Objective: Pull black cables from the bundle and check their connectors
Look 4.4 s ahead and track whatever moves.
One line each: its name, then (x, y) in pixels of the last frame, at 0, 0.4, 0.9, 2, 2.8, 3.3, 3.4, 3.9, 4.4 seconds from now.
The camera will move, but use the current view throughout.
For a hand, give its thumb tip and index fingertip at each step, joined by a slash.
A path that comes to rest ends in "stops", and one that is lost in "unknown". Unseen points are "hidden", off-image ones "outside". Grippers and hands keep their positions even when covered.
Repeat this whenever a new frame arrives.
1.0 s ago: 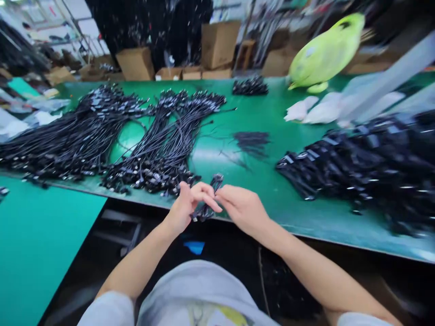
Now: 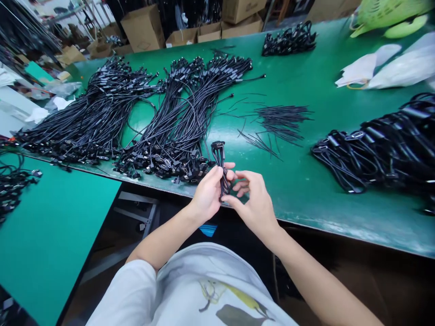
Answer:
black USB cable: (222, 170) (217, 170) (214, 171) (216, 174) (251, 177) (256, 172) (249, 170) hidden hidden
left hand: (224, 165)/(231, 165) (212, 160)/(222, 161) (205, 146)/(216, 153) (208, 161)/(219, 158) (252, 187)/(244, 192) (254, 177)/(247, 190) (255, 176)/(249, 187) (251, 204)/(255, 206) (155, 151)/(159, 141)
right hand: (222, 196)/(233, 173) (216, 196)/(224, 175) (210, 205)/(215, 188) (222, 191)/(224, 189) (266, 178)/(239, 180) (257, 172)/(241, 172) (250, 177)/(237, 173) unknown

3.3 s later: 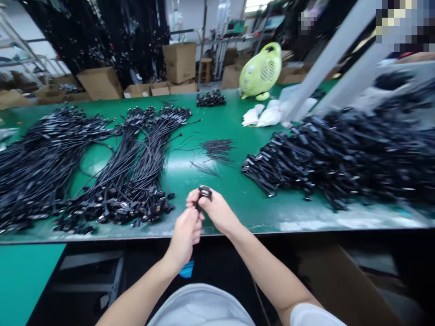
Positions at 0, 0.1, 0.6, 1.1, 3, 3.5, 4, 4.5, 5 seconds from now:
black USB cable: hidden hidden hidden hidden (138, 174) (152, 250) (138, 202) (167, 218) (168, 219)
left hand: (200, 203)/(201, 215) (201, 203)/(202, 212) (204, 229)/(210, 229) (108, 197)/(114, 185) (34, 220)/(39, 231) (123, 235)/(136, 228) (71, 235)/(95, 234) (169, 240)/(179, 243) (148, 209)/(164, 227)

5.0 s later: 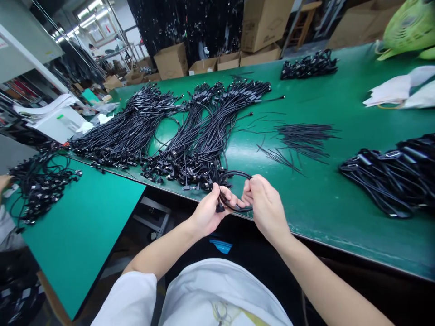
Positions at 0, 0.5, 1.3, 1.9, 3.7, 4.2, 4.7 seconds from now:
black USB cable: (235, 192) (236, 201) (252, 219) (270, 223) (268, 197) (240, 182) (245, 202)
left hand: (218, 177)/(228, 198) (244, 211)/(247, 205) (256, 217)/(258, 229) (269, 219)/(274, 236) unknown
right hand: (253, 178)/(247, 191) (242, 187)/(239, 193) (263, 168)/(254, 182) (310, 185)/(269, 192) (244, 213)/(255, 212) (244, 190)/(247, 192) (253, 209)/(254, 210)

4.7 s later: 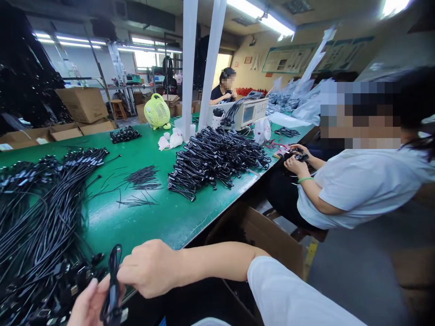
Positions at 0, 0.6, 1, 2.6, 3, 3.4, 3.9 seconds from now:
black USB cable: (113, 285) (119, 270) (108, 287) (153, 229) (229, 133) hidden hidden
black twist tie: hidden (123, 268) (118, 281) hidden hidden hidden hidden
right hand: (124, 284)/(127, 283) (126, 269)/(128, 273) (120, 272)/(140, 279) (151, 220)/(146, 225) (224, 130)/(224, 129) (218, 141)/(223, 138) (162, 193)/(159, 186)

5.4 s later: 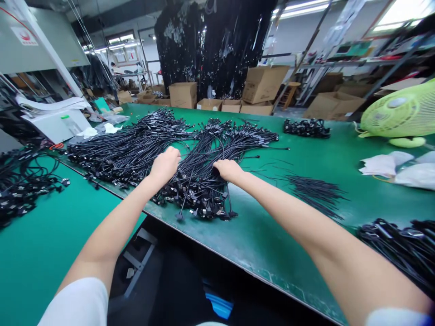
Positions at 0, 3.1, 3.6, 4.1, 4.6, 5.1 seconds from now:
black USB cable: hidden (284, 262) (239, 293) (236, 252) (231, 224) (236, 220)
left hand: (179, 159)/(179, 159) (214, 275)/(214, 288) (235, 296)/(245, 296) (196, 274)/(205, 284) (207, 243)/(216, 236) (214, 237)/(223, 230)

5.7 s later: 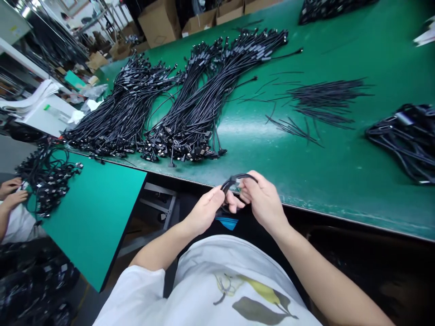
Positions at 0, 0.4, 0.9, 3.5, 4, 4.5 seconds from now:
black USB cable: (236, 186) (231, 204) (238, 215) (241, 221) (243, 222) (254, 219)
left hand: (222, 190)/(232, 205) (239, 205)/(235, 219) (245, 219)/(244, 225) (239, 225)/(236, 228) (246, 229)/(241, 233) (249, 223)/(244, 229)
right hand: (240, 177)/(239, 188) (236, 185)/(229, 188) (245, 183)/(231, 188) unknown

